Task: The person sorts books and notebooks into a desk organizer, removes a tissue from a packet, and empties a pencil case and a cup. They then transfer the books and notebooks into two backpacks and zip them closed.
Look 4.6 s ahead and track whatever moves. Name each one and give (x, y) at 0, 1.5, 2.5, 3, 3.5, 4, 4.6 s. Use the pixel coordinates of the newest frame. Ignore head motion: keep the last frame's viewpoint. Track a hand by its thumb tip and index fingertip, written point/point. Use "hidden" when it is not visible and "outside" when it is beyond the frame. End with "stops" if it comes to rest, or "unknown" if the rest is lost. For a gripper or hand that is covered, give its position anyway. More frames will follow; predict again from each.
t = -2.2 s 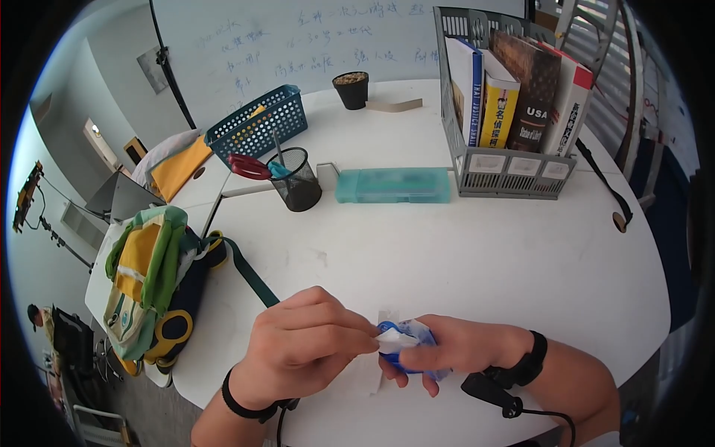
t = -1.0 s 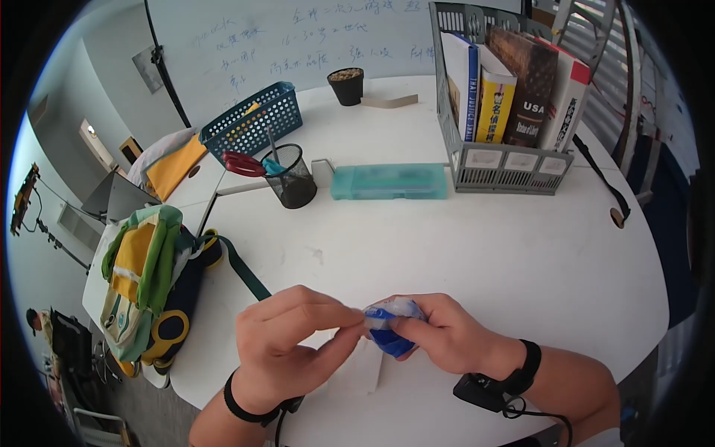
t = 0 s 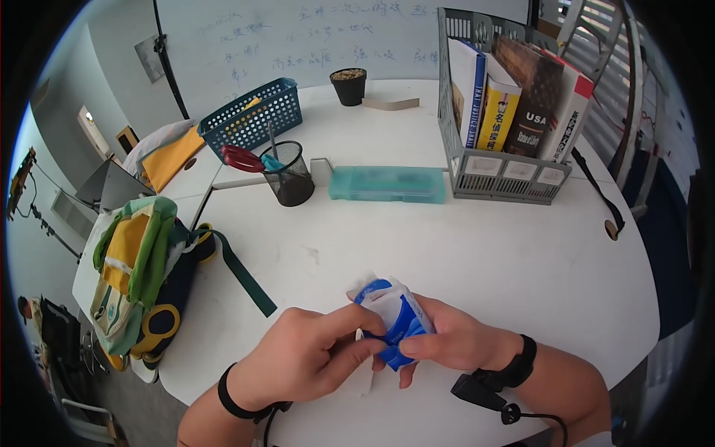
blue tissue packet: (395, 324) (402, 311) (412, 307) (400, 329) (395, 335) (385, 335) (392, 325)
folded white tissue: (357, 380) (357, 380) (368, 348) (366, 310) (365, 322) (348, 326) (353, 323)
left hand: (375, 348)/(374, 337) (359, 347)/(382, 308) (350, 360)/(345, 341) (355, 320)/(332, 304) (358, 325)/(346, 317) (343, 321)/(332, 318) (357, 329)/(335, 317)
right hand: (391, 343)/(362, 289) (383, 336)/(365, 281) (411, 329)/(373, 289) (391, 367)/(359, 312) (382, 373)/(359, 322) (373, 373)/(358, 323) (373, 353)/(360, 319)

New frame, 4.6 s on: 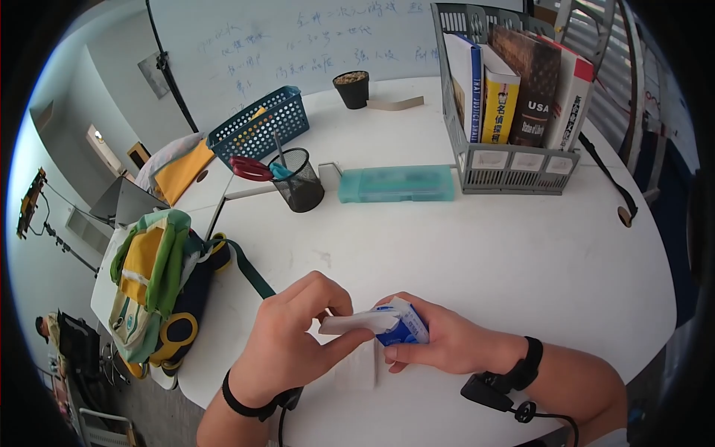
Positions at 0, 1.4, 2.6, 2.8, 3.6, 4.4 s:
blue tissue packet: (402, 325) (402, 339) (398, 335) (395, 329) (403, 340) (393, 324)
folded white tissue: (357, 324) (395, 334) hidden hidden hidden hidden
left hand: (366, 330)/(343, 319) (373, 347)/(376, 336) (371, 348)/(365, 343) (368, 340)/(373, 324) (373, 332)/(370, 323) (389, 357)/(389, 350)
right hand: (383, 354)/(372, 320) (382, 369)/(364, 337) (391, 331)/(367, 321) (390, 356)/(368, 325) (388, 341)/(372, 340) (404, 317)/(370, 302)

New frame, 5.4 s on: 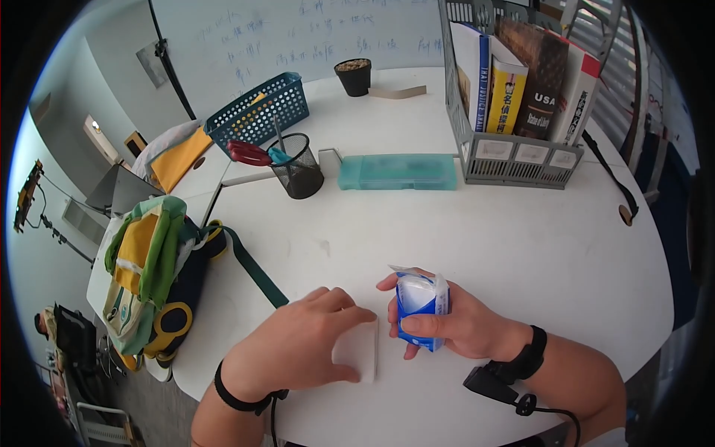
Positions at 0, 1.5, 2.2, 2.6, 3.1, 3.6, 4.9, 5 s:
folded white tissue: (356, 350) (357, 340) (359, 329) (357, 328) (351, 322) (349, 316) (383, 298) (387, 298)
left hand: (358, 366)/(365, 326) (348, 337)/(340, 315) (359, 351)/(350, 316) (358, 345)/(353, 308) (348, 331)/(344, 307) (351, 334)/(344, 296) (358, 308)/(341, 291) (359, 310)/(343, 294)
right hand: (402, 319)/(380, 291) (403, 332)/(375, 302) (431, 267)/(375, 292) (429, 269)/(375, 294) (423, 279)/(374, 294) (414, 294)/(376, 293) (398, 346)/(373, 295) (397, 347)/(373, 295)

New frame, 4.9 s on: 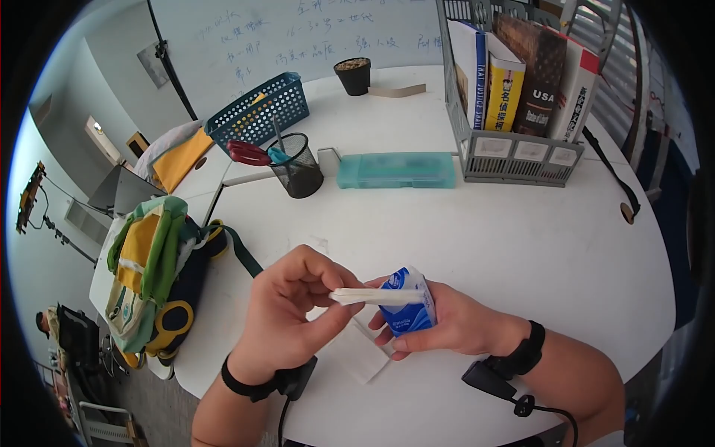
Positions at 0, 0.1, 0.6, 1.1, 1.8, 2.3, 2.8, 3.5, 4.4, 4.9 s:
blue tissue packet: (408, 303) (406, 304) (404, 304) (402, 312) (402, 323) (402, 329) (397, 341) (404, 335) stops
folded white tissue: (378, 296) (382, 296) (380, 297) (365, 303) (365, 320) (370, 329) (360, 334) (385, 334) (387, 336) hidden
left hand: (353, 306)/(335, 289) (354, 307)/(338, 292) (352, 313)/(332, 299) (336, 310)/(333, 295) (322, 322)/(357, 314) (332, 340)/(376, 326) (348, 343)/(361, 330) (364, 331)/(377, 325) (363, 334)/(373, 328) (377, 340)/(397, 337)
right hand: (394, 344)/(370, 294) (393, 345)/(370, 293) (390, 345)/(376, 301) (387, 354)/(372, 297) (383, 357)/(362, 306) (384, 366)/(361, 314) (382, 390)/(370, 345) (391, 377)/(370, 340) (386, 379)/(385, 360) (387, 383)/(392, 362)

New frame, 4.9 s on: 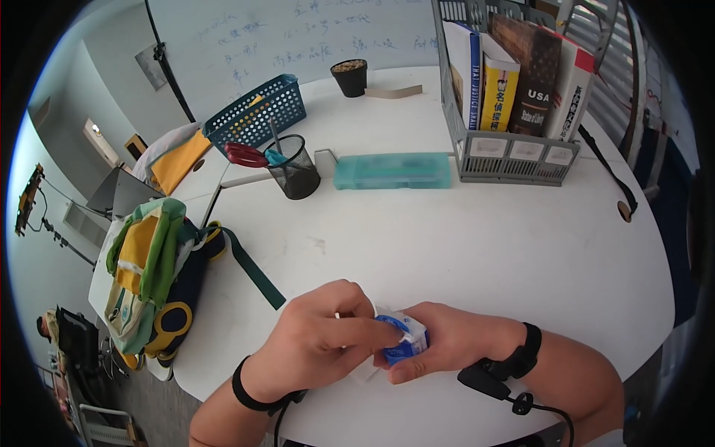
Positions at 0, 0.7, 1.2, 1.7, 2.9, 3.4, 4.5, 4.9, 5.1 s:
blue tissue packet: (402, 337) (402, 332) (395, 334) (412, 321) (408, 315) (409, 302) (396, 307) (396, 310) (393, 315)
folded white tissue: (364, 370) (364, 370) (364, 370) (364, 370) (364, 370) (349, 352) (353, 290) (351, 300) (351, 302)
left hand: (373, 339)/(393, 336) (385, 336)/(381, 328) (376, 330)/(381, 298) (375, 330)/(368, 304) (360, 335)/(349, 313) (338, 359)/(349, 334) (333, 296)/(323, 283) (342, 310)/(343, 290) (347, 318)/(348, 303)
right hand: (383, 382)/(389, 361) (384, 330)/(363, 329) (379, 334)/(371, 341) (396, 308)/(379, 319) (397, 314)/(369, 304) (398, 330)/(373, 282) (385, 340)/(373, 312) (380, 349)/(374, 318) (380, 355)/(372, 318)

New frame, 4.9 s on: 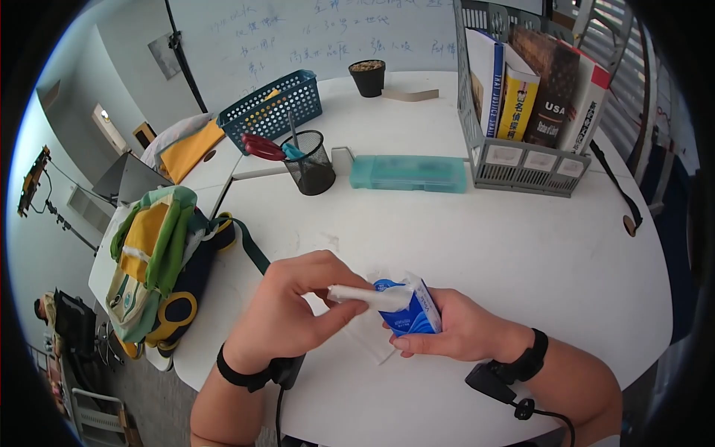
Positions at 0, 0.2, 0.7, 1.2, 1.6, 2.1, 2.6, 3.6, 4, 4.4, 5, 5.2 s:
blue tissue packet: (410, 310) (407, 314) (405, 322) (404, 331) (407, 333) (408, 336) (411, 334) (415, 334) (434, 309) (430, 306) stops
folded white tissue: (369, 297) (368, 300) (367, 311) (362, 323) (370, 313) (386, 336) hidden hidden hidden hidden hidden hidden
folded white tissue: (371, 340) (371, 340) (371, 340) (371, 340) (371, 340) (371, 340) (371, 340) (371, 340) (376, 335) (387, 360) (392, 372) (395, 386)
left hand: (358, 307)/(362, 288) (363, 315)/(366, 300) (380, 319)/(371, 306) (378, 340)/(369, 322) (382, 332)/(373, 309) (367, 332)/(371, 327) (389, 347)/(399, 337) (388, 334)/(386, 319) (369, 352)/(358, 312) (371, 356)/(363, 327) (382, 377)/(375, 347) (385, 391)/(388, 361)
right hand: (394, 347)/(386, 317) (394, 354)/(385, 317) (390, 366)/(380, 301) (386, 379)/(378, 287) (387, 385)/(375, 300) (390, 375)/(371, 305) (391, 371)/(368, 307) (397, 335)/(375, 319) (425, 292)/(389, 295) (440, 268)/(388, 286) (450, 260)/(387, 286) (451, 264)/(388, 288)

